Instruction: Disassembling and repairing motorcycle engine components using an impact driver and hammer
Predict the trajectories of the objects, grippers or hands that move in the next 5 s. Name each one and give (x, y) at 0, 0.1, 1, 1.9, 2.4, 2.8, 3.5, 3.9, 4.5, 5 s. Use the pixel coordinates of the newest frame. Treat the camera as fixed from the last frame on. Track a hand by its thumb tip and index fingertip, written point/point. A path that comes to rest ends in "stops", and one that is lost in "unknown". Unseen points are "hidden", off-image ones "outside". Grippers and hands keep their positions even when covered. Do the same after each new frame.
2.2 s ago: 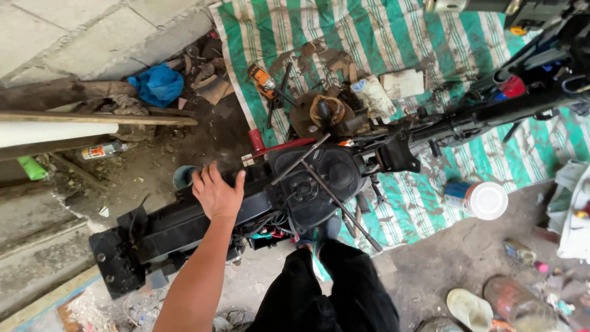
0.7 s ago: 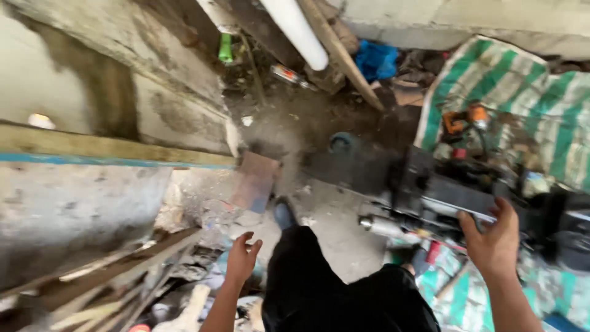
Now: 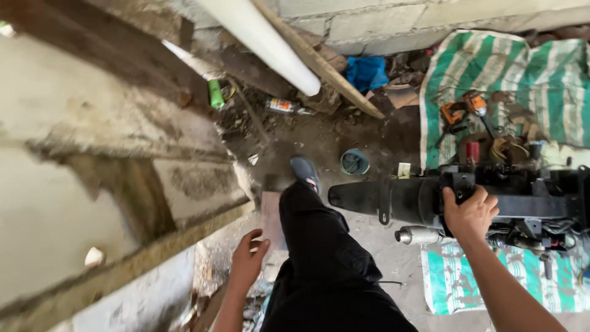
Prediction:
left hand: (263, 240)/(262, 229) (260, 219)/(259, 211) (385, 40)/(382, 50) (552, 32)/(535, 47) (587, 48)/(566, 54) (584, 78)/(564, 82) (535, 137)/(533, 139) (554, 150)/(557, 153) (549, 153)/(567, 157) (540, 154)/(555, 164)
right hand: (447, 189)/(477, 189) (446, 188)/(477, 189) (431, 189)/(473, 195) (412, 197)/(446, 206) (418, 206)/(422, 207) (494, 113)/(487, 130) (492, 125)/(489, 134) (474, 123)/(473, 137) (497, 137)/(524, 155) (497, 137)/(519, 160)

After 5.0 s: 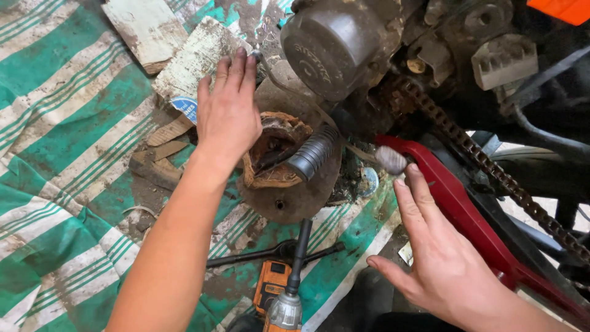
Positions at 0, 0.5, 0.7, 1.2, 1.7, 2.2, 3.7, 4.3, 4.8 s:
left hand: (248, 102)/(251, 57) (256, 76)/(232, 12) (255, 80)/(229, 15) (260, 88)/(235, 24) (263, 98)/(239, 37) (263, 100)/(240, 43) (263, 104)/(239, 41) (261, 103)/(237, 40) (263, 102)/(237, 37)
right hand: (372, 266)/(401, 178) (392, 298)/(398, 215) (395, 300)/(397, 218) (385, 281)/(401, 191) (370, 257)/(394, 177) (370, 259)/(396, 177) (372, 270)/(397, 186) stops

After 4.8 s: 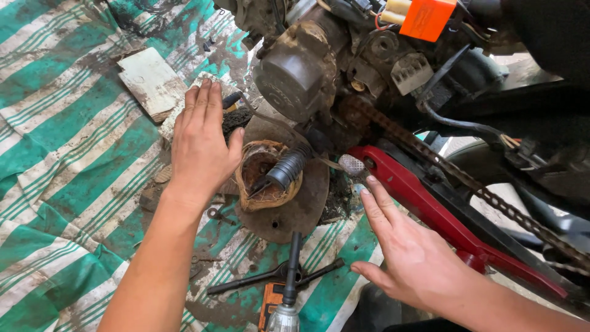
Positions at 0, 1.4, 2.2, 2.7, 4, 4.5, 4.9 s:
left hand: (240, 130)/(214, 83) (234, 134)/(215, 85) (231, 134)/(214, 86) (231, 134)/(215, 85) (308, 96)/outside unknown
right hand: (353, 269)/(364, 189) (347, 274)/(357, 191) (347, 277)/(357, 191) (346, 283)/(356, 197) (324, 246)/(314, 202) unknown

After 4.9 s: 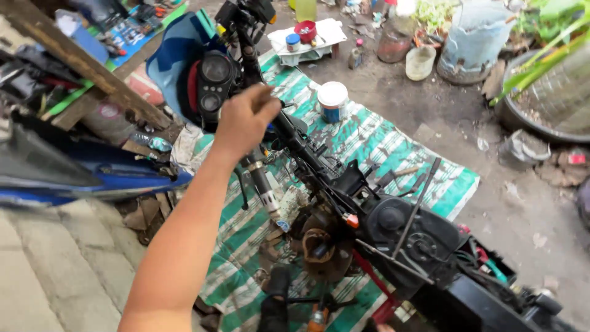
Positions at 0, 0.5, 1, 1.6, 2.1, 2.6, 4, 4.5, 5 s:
left hand: (283, 104)/(278, 92) (332, 52)/(335, 46) (296, 93)/(303, 90) unknown

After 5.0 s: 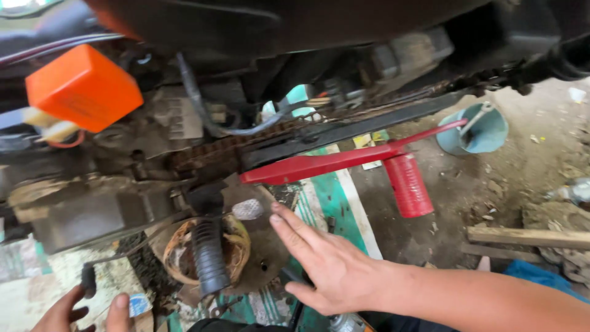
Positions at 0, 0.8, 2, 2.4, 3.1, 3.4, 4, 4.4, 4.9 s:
right hand: (288, 286)/(273, 213) (291, 286)/(271, 213) (289, 282)/(262, 221) stops

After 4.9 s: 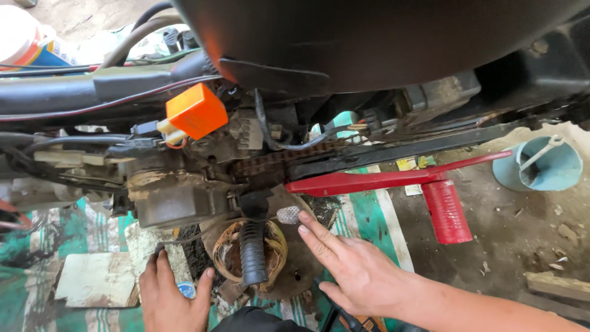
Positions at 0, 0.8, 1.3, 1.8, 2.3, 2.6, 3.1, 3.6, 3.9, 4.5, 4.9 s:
left hand: (208, 269)/(161, 251) (202, 270)/(146, 254) (206, 270)/(145, 254) (206, 271)/(149, 255) (207, 270)/(159, 255) (206, 267)/(158, 255) (217, 264)/(165, 248) (213, 270)/(161, 248) (220, 267)/(161, 242) (216, 266)/(154, 242) (176, 243)/(133, 229)
right hand: (323, 285)/(300, 227) (326, 282)/(308, 217) (343, 316)/(334, 283) (355, 318)/(342, 274) (357, 316)/(348, 277) (359, 315)/(349, 279) (362, 315)/(350, 277) (365, 318)/(348, 276) (367, 317)/(350, 275) (368, 329)/(347, 281) (370, 324)/(352, 280)

